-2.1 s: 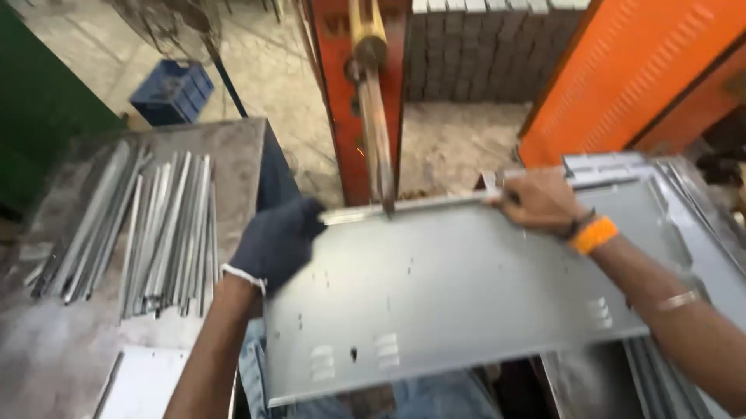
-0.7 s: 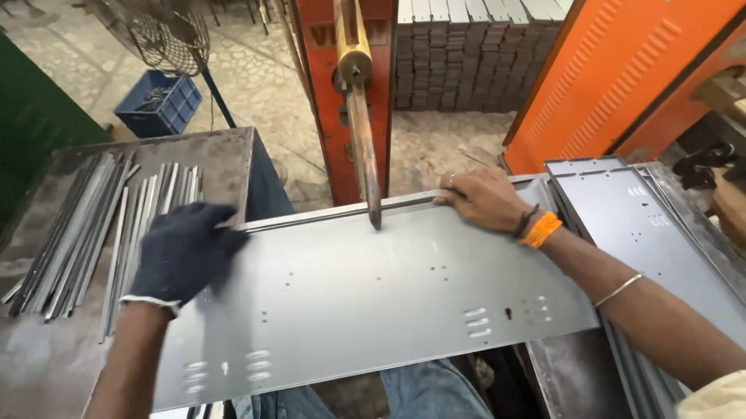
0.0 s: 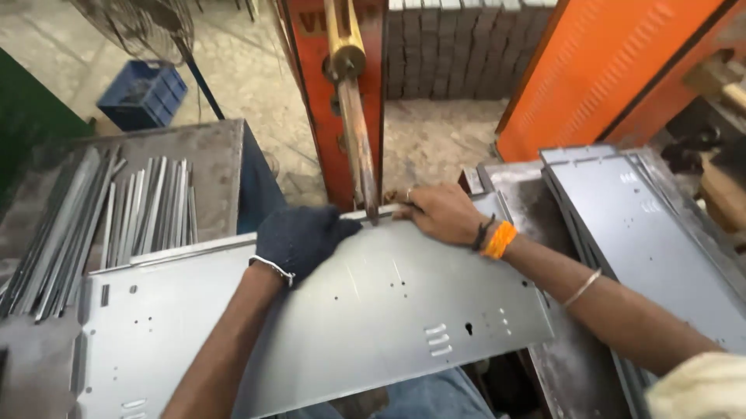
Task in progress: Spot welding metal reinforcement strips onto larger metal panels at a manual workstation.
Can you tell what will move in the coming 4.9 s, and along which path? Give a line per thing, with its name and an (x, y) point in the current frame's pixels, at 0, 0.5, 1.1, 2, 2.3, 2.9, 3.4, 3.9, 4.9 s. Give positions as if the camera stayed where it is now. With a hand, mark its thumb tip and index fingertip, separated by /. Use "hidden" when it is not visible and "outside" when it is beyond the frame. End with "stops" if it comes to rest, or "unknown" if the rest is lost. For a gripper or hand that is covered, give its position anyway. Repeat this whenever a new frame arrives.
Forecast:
grey vented metal panel: (309, 320) (223, 346) (253, 347) (308, 397) (281, 403) outside outside hidden hidden
grey vented metal panel: (653, 244) (653, 244) (653, 244) (653, 244) (653, 244) (653, 244) (653, 244) (653, 244) (648, 321)
long metal guide bar: (326, 225) (237, 244) (236, 260) (331, 310) (451, 278) (352, 305) (371, 304) outside (724, 341)
thin metal reinforcement strip: (321, 230) (231, 250) (231, 267) (296, 328) (248, 343) outside hidden hidden hidden
left hand: (355, 224)/(335, 225) (288, 241)/(265, 243) (295, 263)/(271, 266) (339, 321)/(320, 311) (291, 323)/(276, 320) outside (357, 309)/(369, 316) (521, 335)/(527, 337) (536, 327)/(531, 308)
right hand: (397, 212)/(410, 207) (415, 210)/(416, 204) (424, 212)/(413, 208) (359, 316)/(361, 289) (484, 282)/(490, 272) (384, 312)/(391, 306) (401, 331)/(414, 318) (610, 295)/(635, 294) (630, 276)/(624, 268)

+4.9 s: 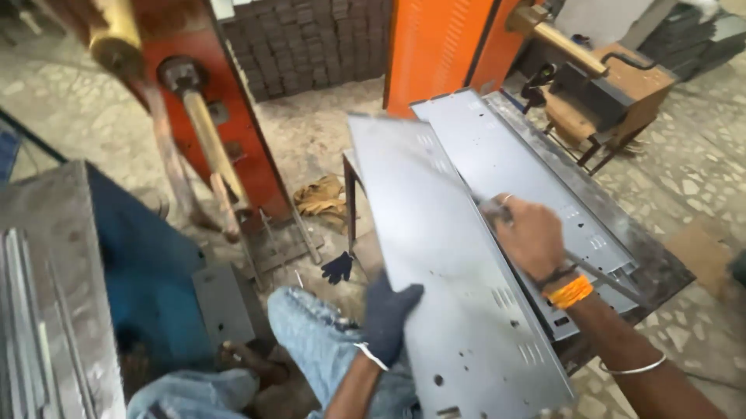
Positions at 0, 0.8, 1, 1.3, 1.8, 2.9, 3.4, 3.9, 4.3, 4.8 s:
grey vented metal panel: (449, 274) (311, 262) (273, 266) (225, 266) (235, 249) (269, 236) (257, 229) (249, 245) (235, 250) (234, 242)
long metal guide bar: (565, 256) (380, 197) (342, 207) (395, 184) (213, 200) (273, 163) (218, 155) (213, 165) (210, 168) (193, 168)
thin metal reinforcement strip: (67, 341) (67, 341) (67, 341) (67, 341) hidden (89, 359) (117, 312) (152, 253) (188, 192) (197, 179)
left hand: (419, 293)/(417, 275) (264, 304)/(265, 280) (222, 328)/(225, 293) (149, 302)/(124, 284) (87, 300)/(42, 233) (103, 416)/outside unknown
right hand: (488, 221)/(485, 215) (372, 222)/(371, 224) (338, 227)/(338, 230) (379, 171)/(383, 192) (229, 192)/(231, 181) (261, 165)/(262, 156) (232, 155)/(227, 147) (221, 160)/(218, 154) (216, 162)/(219, 157) (223, 162)/(216, 156)

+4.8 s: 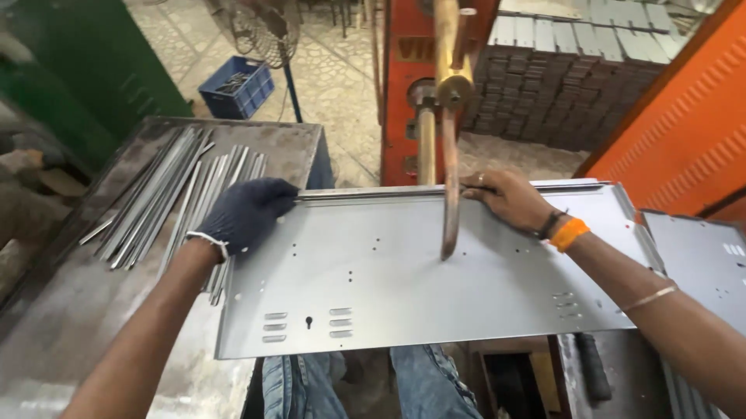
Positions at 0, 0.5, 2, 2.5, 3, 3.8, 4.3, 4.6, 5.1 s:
grey vented metal panel: (437, 265) (438, 262) (455, 333) (465, 343) (529, 355) (578, 359) (622, 361) (575, 364) (401, 340)
long metal guide bar: (449, 190) (438, 188) (462, 238) (476, 244) (520, 253) (567, 260) (604, 264) (577, 272) (423, 246)
thin metal reinforcement strip: (437, 196) (423, 197) (464, 256) (482, 265) (528, 272) (574, 277) (616, 280) (588, 293) (437, 272)
left hand: (290, 203)/(292, 195) (283, 188)/(290, 171) (298, 257)/(305, 245) (308, 261)/(315, 247) (359, 264)/(365, 256) (409, 251)/(413, 219) (424, 223)/(429, 193) (407, 236)/(409, 219) (281, 257)/(272, 237)
right hand: (469, 193)/(462, 184) (468, 192)/(471, 190) (475, 248)/(484, 242) (483, 254)/(497, 250) (527, 258)/(543, 251) (561, 259)/(587, 258) (605, 269)/(632, 267) (562, 268)/(589, 269) (506, 252)/(516, 254)

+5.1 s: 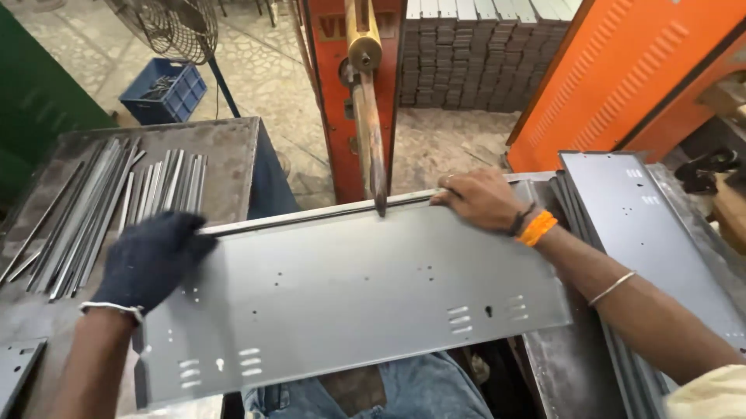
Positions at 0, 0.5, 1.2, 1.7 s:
grey vented metal panel: (356, 297) (317, 313) (234, 325) (255, 322)
long metal guide bar: (361, 207) (329, 218) (248, 234) (244, 234)
thin metal reinforcement strip: (356, 213) (324, 225) (242, 241) (238, 241)
left hand: (223, 242)/(212, 226) (367, 219)/(354, 216) (307, 233)/(277, 242) (306, 239)/(273, 249)
right hand: (438, 199)/(448, 199) (409, 208)/(423, 207) (421, 214)/(411, 206) (422, 200)/(411, 183)

